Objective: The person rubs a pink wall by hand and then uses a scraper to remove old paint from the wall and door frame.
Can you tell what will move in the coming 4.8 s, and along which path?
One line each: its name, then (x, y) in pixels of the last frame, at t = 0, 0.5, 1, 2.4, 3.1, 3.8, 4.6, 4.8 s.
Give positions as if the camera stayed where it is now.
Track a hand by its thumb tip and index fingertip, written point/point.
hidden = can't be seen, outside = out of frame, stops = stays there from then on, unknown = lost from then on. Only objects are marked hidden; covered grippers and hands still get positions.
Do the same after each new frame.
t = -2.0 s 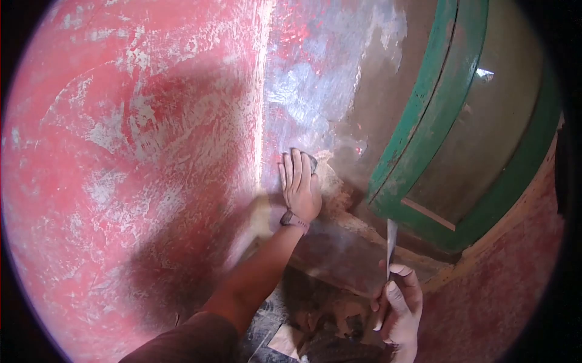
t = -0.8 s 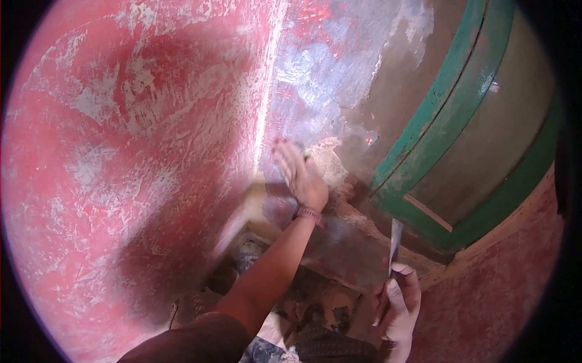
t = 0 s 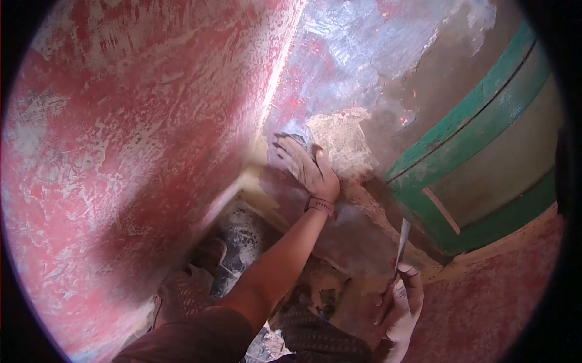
metal scraper with wooden handle: (399, 260) (403, 263) (384, 258) (384, 254) (385, 257) (404, 257) (396, 259) (387, 254)
folded dark sandpaper: (296, 145) (297, 143) (315, 157) (320, 171) (340, 156) (328, 144) (315, 131) (319, 181)
left hand: (324, 153)/(286, 143) (330, 152)/(292, 138) (344, 165)/(307, 147) (333, 183)/(318, 161) (361, 175)/(342, 149) (346, 163)/(326, 141) (333, 147)/(310, 126) (334, 183)/(313, 165)
right hand: (401, 278)/(399, 265) (388, 287)/(398, 272) (367, 280)/(379, 267) (367, 275)/(379, 262) (370, 278)/(382, 266) (388, 275)/(398, 264) (380, 276)/(393, 265) (371, 275)/(386, 263)

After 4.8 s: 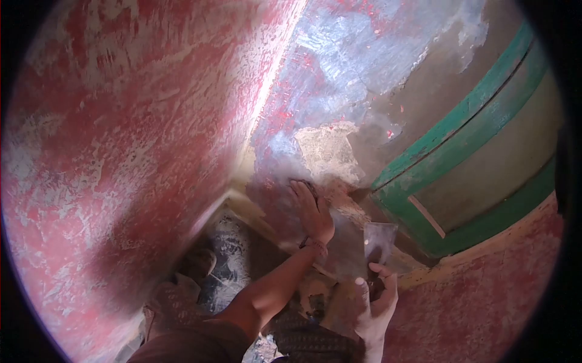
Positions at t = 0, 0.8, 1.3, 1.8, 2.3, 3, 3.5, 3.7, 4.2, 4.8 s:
folded dark sandpaper: (306, 191) (276, 188) (295, 191) (324, 182) (338, 153) (339, 164) (338, 120) (333, 164) (332, 175) (344, 174)
left hand: (321, 193)/(300, 175) (300, 178)/(274, 173) (316, 191)/(289, 179) (343, 196)/(337, 179) (348, 174)/(344, 153) (350, 179)/(348, 157) (349, 148)/(345, 121) (342, 177)/(341, 154) (344, 186)/(341, 165) (349, 195)/(353, 175)
right hand: (361, 280)/(374, 269) (349, 281)/(364, 269) (352, 280)/(366, 269) (352, 280)/(365, 270) (361, 283)/(375, 273) (352, 283)/(366, 274) (359, 283)/(371, 274) (356, 279)/(369, 271) (354, 279)/(368, 269) (359, 281)/(373, 272)

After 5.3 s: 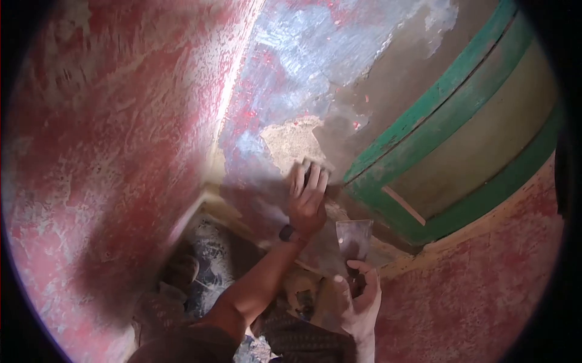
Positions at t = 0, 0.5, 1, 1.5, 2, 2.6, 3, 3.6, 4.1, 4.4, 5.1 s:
metal scraper with wooden handle: (354, 257) (360, 257) (356, 257) (360, 257) (364, 256) (360, 257) (359, 257) (357, 256) (355, 258) (368, 258) (317, 271)
folded dark sandpaper: (316, 170) (315, 168) (309, 180) (318, 166) (312, 177) (313, 176) (316, 168) (313, 170) (296, 136) (280, 197) (291, 283)
left hand: (318, 190)/(324, 171) (317, 190)/(325, 172) (315, 193)/(320, 175) (319, 190)/(326, 172) (317, 196)/(321, 180) (315, 195)/(323, 174) (318, 190)/(325, 171) (319, 183)/(324, 163) (306, 163)/(306, 140) (279, 196)/(263, 179) (284, 261)/(306, 266)
right hand: (337, 277)/(352, 266) (340, 277)/(354, 267) (341, 274)/(354, 265) (342, 276)/(355, 266) (346, 276)/(360, 265) (344, 278)/(357, 267) (345, 278)/(357, 268) (344, 278)/(357, 266) (340, 279)/(353, 268) (353, 275)/(365, 266) (293, 301)/(300, 279)

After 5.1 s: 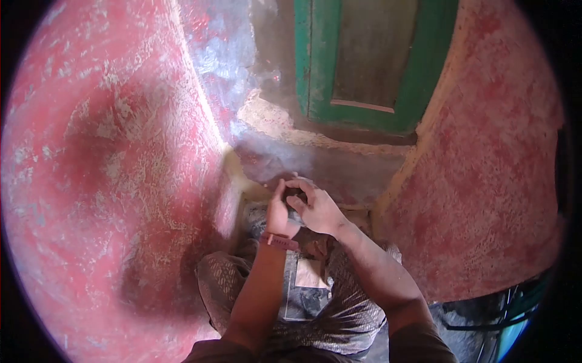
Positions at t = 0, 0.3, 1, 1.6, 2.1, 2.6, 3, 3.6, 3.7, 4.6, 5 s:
metal scraper with wooden handle: (292, 169) (272, 177) (239, 179) (277, 169) (299, 177) (308, 191) (295, 192) (291, 201) (284, 202) (299, 206) (300, 209)
folded dark sandpaper: (293, 193) (292, 189) (338, 175) (350, 186) (372, 174) (378, 157) (377, 158) (373, 159) (369, 158) (384, 154) (375, 158)
left hand: (279, 179)/(297, 177) (267, 169)/(285, 159) (234, 171)/(250, 161) (281, 161)/(287, 158) (303, 175)/(307, 174) (312, 188)/(314, 189) (299, 190)/(301, 194) (295, 198)/(294, 202) (287, 200)/(285, 203) (305, 203)/(298, 212) (305, 205)/(296, 211)
right hand: (291, 200)/(292, 184) (297, 181)/(300, 172) (334, 172)/(329, 171) (352, 174)/(346, 181) (372, 168)/(374, 175) (378, 155)/(386, 156) (377, 154)/(386, 156) (368, 154)/(378, 153) (363, 154)/(375, 154) (381, 152)/(392, 151) (375, 154)/(383, 153)

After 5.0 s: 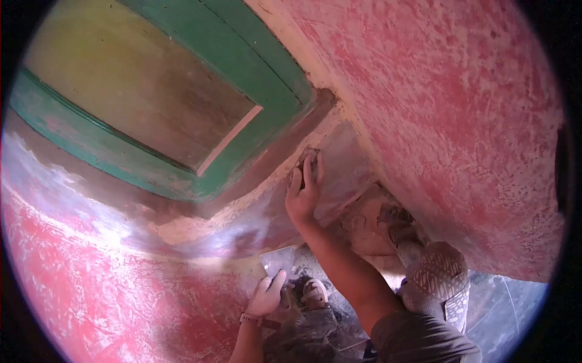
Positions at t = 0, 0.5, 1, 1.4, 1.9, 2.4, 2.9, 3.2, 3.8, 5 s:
metal scraper with wooden handle: (283, 276) (281, 278) (273, 282) (277, 279) (263, 272) (215, 275) (235, 261) (233, 261) (234, 262) (224, 268)
folded dark sandpaper: (307, 163) (306, 159) (307, 156) (307, 161) (294, 176) (283, 185) (287, 176) (287, 178) (267, 199) (258, 203)
left hand: (280, 273)/(284, 277) (281, 275)/(288, 281) (271, 283)/(281, 282) (275, 278)/(284, 281) (262, 271)/(273, 267) (205, 269)/(212, 258) (229, 256)/(236, 246) (228, 257)/(235, 247) (228, 258)/(234, 248) (219, 264)/(227, 255)
right hand: (302, 162)/(313, 147) (295, 168)/(305, 153) (299, 158)/(312, 143) (297, 165)/(312, 149) (285, 178)/(301, 161) (274, 189)/(290, 172) (281, 179)/(296, 163) (276, 183)/(290, 166) (259, 201)/(271, 183) (246, 212)/(252, 196)

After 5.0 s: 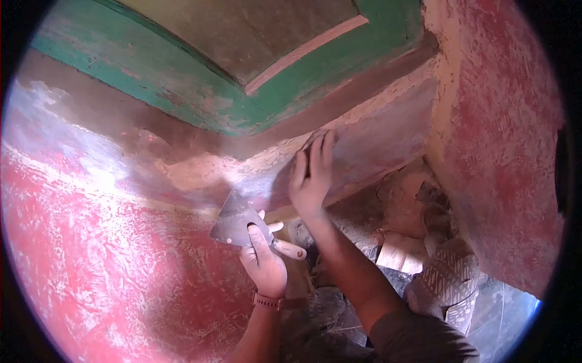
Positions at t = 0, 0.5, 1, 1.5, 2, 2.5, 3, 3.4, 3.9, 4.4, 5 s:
metal scraper with wooden handle: (256, 233) (257, 233) (248, 235) (239, 236) (206, 264) (215, 274) (276, 304) (304, 318) (299, 310) (291, 320) (263, 314)
folded dark sandpaper: (315, 150) (295, 161) (305, 154) (359, 182) (390, 177) (426, 147) (448, 182) (381, 253) (336, 311) (328, 320) (317, 322)
left hand: (251, 228)/(260, 214) (252, 228)/(259, 212) (244, 230)/(252, 216) (232, 231)/(252, 220) (194, 263)/(211, 250) (193, 263)/(209, 260) (275, 295)/(285, 292) (316, 316)/(323, 313) (317, 310)/(315, 296) (312, 318)/(316, 309) (282, 313)/(273, 293)
right hand: (295, 159)/(308, 139) (285, 170)/(292, 152) (284, 162)/(303, 141) (349, 178)/(359, 167) (398, 151)/(395, 158) (430, 120)/(405, 112) (459, 168)/(439, 155) (389, 254)/(373, 226) (324, 314)/(319, 304) (319, 326)/(315, 314) (329, 334)/(322, 316)

